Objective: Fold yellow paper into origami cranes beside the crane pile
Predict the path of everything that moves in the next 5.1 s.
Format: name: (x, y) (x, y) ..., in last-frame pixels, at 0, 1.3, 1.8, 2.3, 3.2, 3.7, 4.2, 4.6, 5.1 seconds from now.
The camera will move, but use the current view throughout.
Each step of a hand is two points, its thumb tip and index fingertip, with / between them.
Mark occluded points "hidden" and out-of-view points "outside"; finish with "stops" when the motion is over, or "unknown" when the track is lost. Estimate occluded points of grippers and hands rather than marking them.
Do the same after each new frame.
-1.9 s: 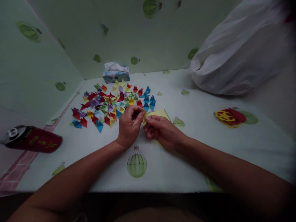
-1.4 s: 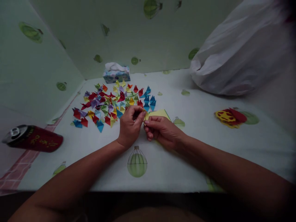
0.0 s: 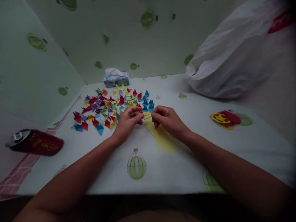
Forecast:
left hand: (146, 115)/(142, 111) (148, 116)/(145, 120) (148, 114)/(145, 120) (150, 116)/(145, 122) (148, 115)/(142, 122) (147, 114)/(143, 121) (147, 116)/(142, 122) (146, 114)/(144, 120) (144, 113)/(144, 120)

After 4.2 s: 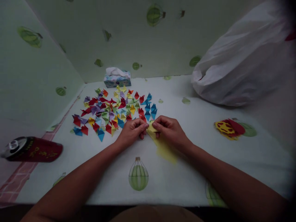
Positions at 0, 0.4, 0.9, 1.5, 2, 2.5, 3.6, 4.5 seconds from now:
left hand: (150, 125)/(145, 131) (150, 123)/(147, 128) (147, 121)/(147, 128) (151, 124)/(145, 127) (147, 123)/(146, 122) (148, 125)/(145, 117) (150, 129)/(151, 126) (149, 128)/(147, 125)

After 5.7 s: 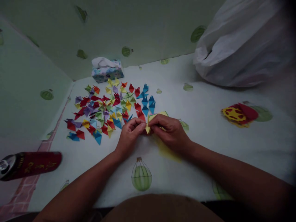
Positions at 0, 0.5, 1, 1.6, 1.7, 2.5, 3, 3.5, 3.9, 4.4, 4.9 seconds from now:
small folded yellow origami paper: (148, 129) (148, 127) (149, 126) (149, 124) (149, 124) (148, 123) (148, 123) (147, 121) (147, 121) (148, 121) (149, 123)
left hand: (146, 123)/(145, 125) (147, 125)/(145, 128) (150, 126)/(146, 128) (147, 126)/(149, 128) (148, 127)/(151, 128) (147, 124)/(142, 124) (150, 125)/(146, 125) (151, 129)/(147, 130) (151, 129)/(147, 129) (150, 129)/(147, 129) (147, 127)/(147, 126)

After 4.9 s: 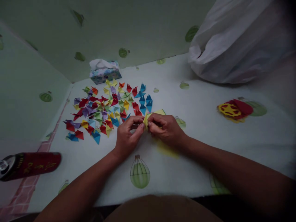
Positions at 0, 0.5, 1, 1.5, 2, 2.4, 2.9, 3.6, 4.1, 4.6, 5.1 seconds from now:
small folded yellow origami paper: (146, 120) (146, 119) (146, 121) (145, 124) (146, 129) (144, 129) (144, 126) (145, 123) (144, 125) (149, 132) (151, 128)
left hand: (144, 125)/(144, 124) (144, 124)/(142, 126) (146, 125)/(143, 123) (147, 125)/(143, 123) (144, 125)/(141, 124) (141, 122)/(140, 121) (143, 125)/(141, 122) (143, 124)/(143, 125) (143, 124)/(143, 123) (152, 131)/(146, 126) (155, 133)/(150, 130)
right hand: (149, 124)/(151, 129) (146, 124)/(152, 127) (146, 126)/(147, 125) (146, 126)/(147, 125) (147, 126)/(148, 126) (149, 127)/(146, 131) (145, 125)/(148, 128) (147, 122)/(148, 126) (145, 125)/(146, 124) (143, 126)/(152, 126) (148, 121)/(155, 124)

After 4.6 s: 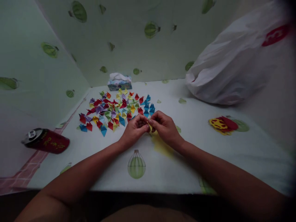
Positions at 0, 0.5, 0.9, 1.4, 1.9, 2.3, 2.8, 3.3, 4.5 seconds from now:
small folded yellow origami paper: (150, 126) (152, 124) (150, 123) (149, 121) (148, 120) (148, 122) (149, 125) (149, 124) (147, 126)
left hand: (153, 126)/(148, 123) (155, 128)/(151, 126) (152, 125)/(148, 125) (150, 122)/(146, 122) (148, 122)/(146, 122) (149, 122)/(145, 122) (150, 121)/(147, 124) (151, 123)/(145, 126) (149, 119)/(147, 122)

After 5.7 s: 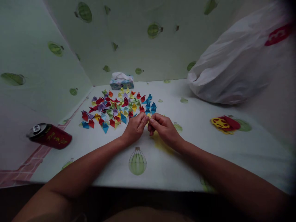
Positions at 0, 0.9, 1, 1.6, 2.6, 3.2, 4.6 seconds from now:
left hand: (150, 116)/(145, 125) (151, 116)/(146, 122) (151, 116)/(146, 124) (150, 117)/(147, 117) (152, 120)/(145, 116) (151, 119)/(145, 115) (147, 115)/(147, 118)
right hand: (148, 118)/(152, 126) (149, 117)/(153, 127) (146, 118)/(153, 127) (151, 114)/(153, 122) stops

